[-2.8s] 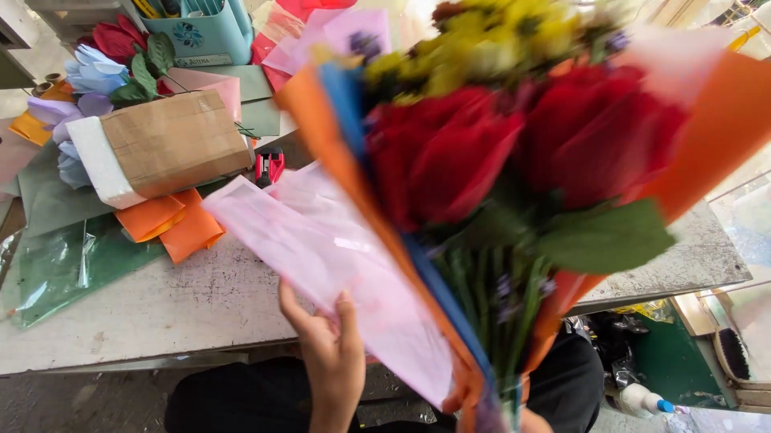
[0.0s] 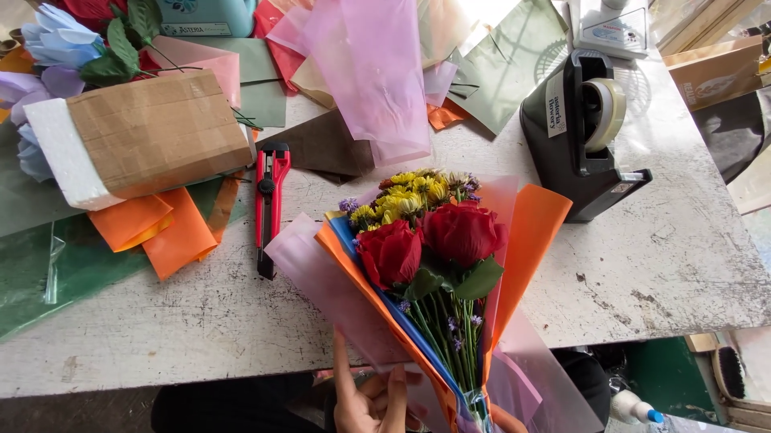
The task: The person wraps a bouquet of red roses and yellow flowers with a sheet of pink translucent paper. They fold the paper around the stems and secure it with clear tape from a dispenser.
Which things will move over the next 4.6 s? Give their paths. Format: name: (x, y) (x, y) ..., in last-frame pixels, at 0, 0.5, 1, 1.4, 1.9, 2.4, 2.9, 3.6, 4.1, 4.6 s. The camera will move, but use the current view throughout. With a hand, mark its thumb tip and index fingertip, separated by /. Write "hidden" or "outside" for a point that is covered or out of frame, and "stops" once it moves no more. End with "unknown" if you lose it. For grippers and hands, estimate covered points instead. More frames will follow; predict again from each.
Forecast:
bouquet of red roses and yellow flowers: hidden (450, 277) (446, 275) (442, 271) stops
left hand: (399, 369)/(333, 332) (397, 367)/(332, 329) (398, 367)/(335, 327) (438, 403)/(374, 365) (463, 420)/(453, 398) (465, 425)/(460, 405) (464, 432)/(466, 415) outside/(466, 416) outside (483, 428)/(472, 387)

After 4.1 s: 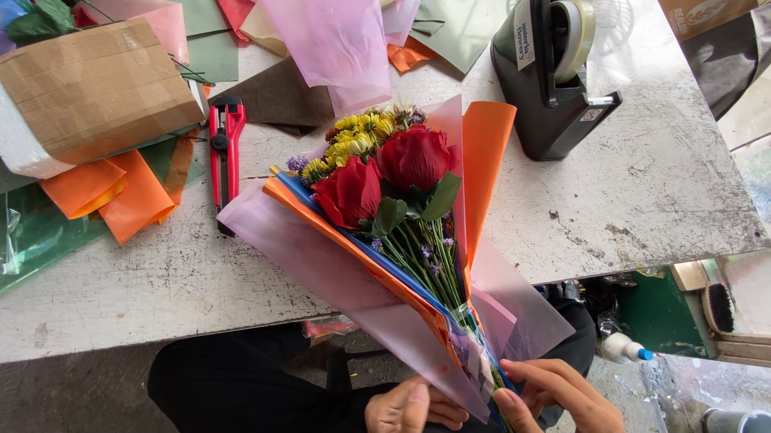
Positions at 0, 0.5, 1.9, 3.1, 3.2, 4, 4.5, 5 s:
bouquet of red roses and yellow flowers: (406, 218) (405, 218) (409, 218) (416, 212) (416, 211) (421, 222) (420, 219) (427, 206)
pink translucent paper sheet: (331, 271) (333, 268) (349, 260) (360, 255) (358, 253) (353, 256) stops
left hand: (427, 378)/(456, 382) (457, 370)/(449, 335) (455, 360)/(441, 336) (452, 356)/(452, 324) (449, 357)/(452, 327) (440, 364)/(438, 343) (441, 363)/(443, 353) (375, 343)/(400, 338)
right hand: (498, 390)/(497, 364) (491, 395)/(493, 372) (489, 391)/(491, 372) (475, 396)/(482, 374) (472, 393)/(480, 374) (456, 396)/(471, 379) (459, 395)/(472, 377) (452, 394)/(476, 376)

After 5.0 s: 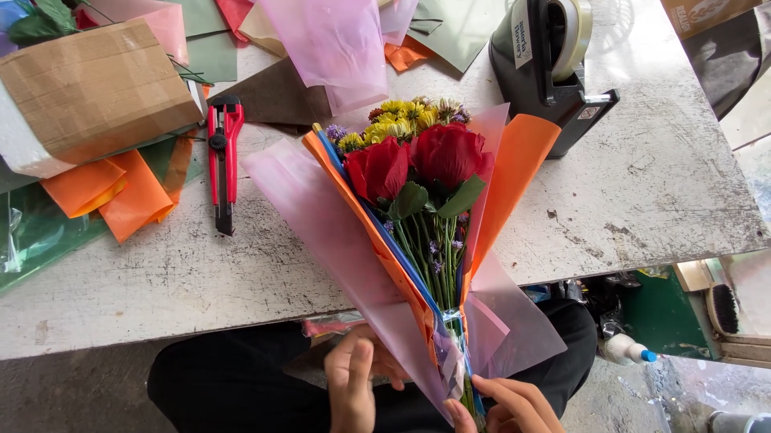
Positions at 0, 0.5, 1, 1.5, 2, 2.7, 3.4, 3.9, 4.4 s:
pink translucent paper sheet: (347, 250) (344, 242) (338, 249) (376, 237) (349, 241) (336, 249) (354, 246) (346, 245) (365, 245)
left hand: (370, 341)/(396, 335) (383, 317)/(392, 327) (398, 329)/(407, 333) (418, 338)/(419, 324) (403, 324)/(405, 324) (381, 316)/(392, 318) (382, 335)/(408, 320) (446, 368)/(435, 357) (433, 339)/(434, 314)

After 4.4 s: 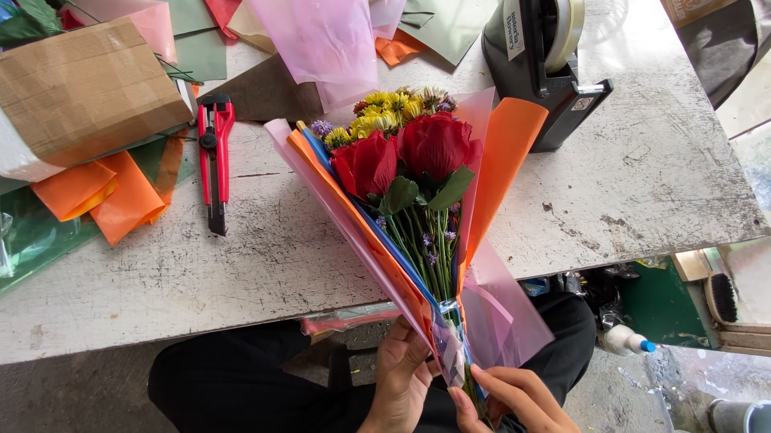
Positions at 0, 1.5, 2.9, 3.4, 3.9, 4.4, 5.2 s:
pink translucent paper sheet: (360, 243) (334, 238) (350, 241) (348, 239) (337, 241) (336, 242) (357, 239)
left hand: (429, 336)/(431, 311) (388, 317)/(390, 314) (413, 332)/(408, 326) (408, 330)/(404, 326) (397, 330)/(396, 327) (402, 337)/(382, 303) (420, 327)/(424, 307)

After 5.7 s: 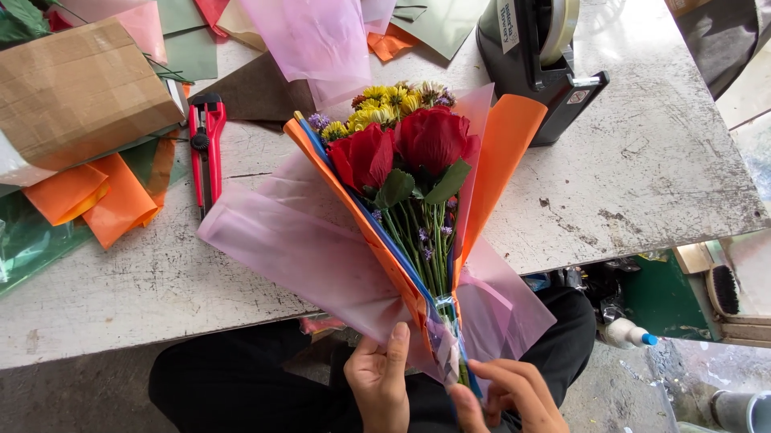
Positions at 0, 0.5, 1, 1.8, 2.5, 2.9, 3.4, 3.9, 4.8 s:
bouquet of red roses and yellow flowers: (410, 192) (411, 191) (416, 192) (421, 184) (415, 188) (413, 199) (425, 198) stops
pink translucent paper sheet: (328, 262) (328, 262) (330, 263) (333, 248) (332, 251) (340, 254) stops
left hand: (401, 329)/(408, 314) (448, 340)/(444, 321) (457, 337)/(455, 356) (417, 329)/(424, 306) (398, 319)/(410, 310) (404, 316)/(417, 342) (408, 316)/(424, 318) (410, 318)/(419, 338) (409, 319)/(421, 314)
right hand: (459, 380)/(471, 362) (489, 333)/(503, 317) (494, 331)/(490, 327) (566, 411)/(571, 423) (431, 361)/(462, 308) (436, 371)/(464, 319) (441, 367)/(471, 318) stops

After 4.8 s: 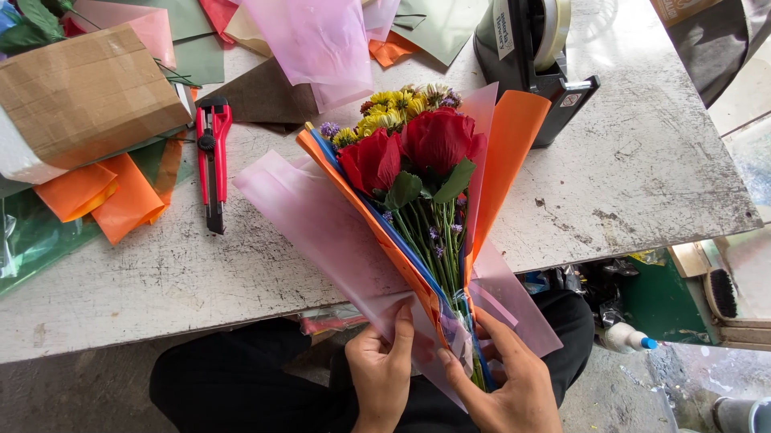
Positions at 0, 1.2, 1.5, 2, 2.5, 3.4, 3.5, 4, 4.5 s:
bouquet of red roses and yellow flowers: (418, 192) (421, 193) (421, 192) (422, 192) (421, 194) (419, 195) (418, 196) (413, 197) (401, 201)
pink translucent paper sheet: (343, 245) (364, 240) (367, 238) (376, 233) (377, 234) (375, 234) (373, 236) (369, 236) (358, 245)
left hand: (408, 313)/(419, 308) (423, 317)/(423, 307) (435, 317)/(433, 296) (435, 314)/(440, 301) (436, 314)/(439, 299) (434, 314)/(443, 300) (433, 314)/(447, 298) (432, 314)/(455, 293) (432, 317)/(457, 294)
right hand: (443, 357)/(468, 308) (441, 355)/(471, 300) (452, 346)/(476, 305) (467, 346)/(468, 318) (432, 351)/(469, 318) (454, 349)/(467, 318) (454, 349)/(465, 319) (450, 348)/(463, 319) (443, 348)/(459, 320)

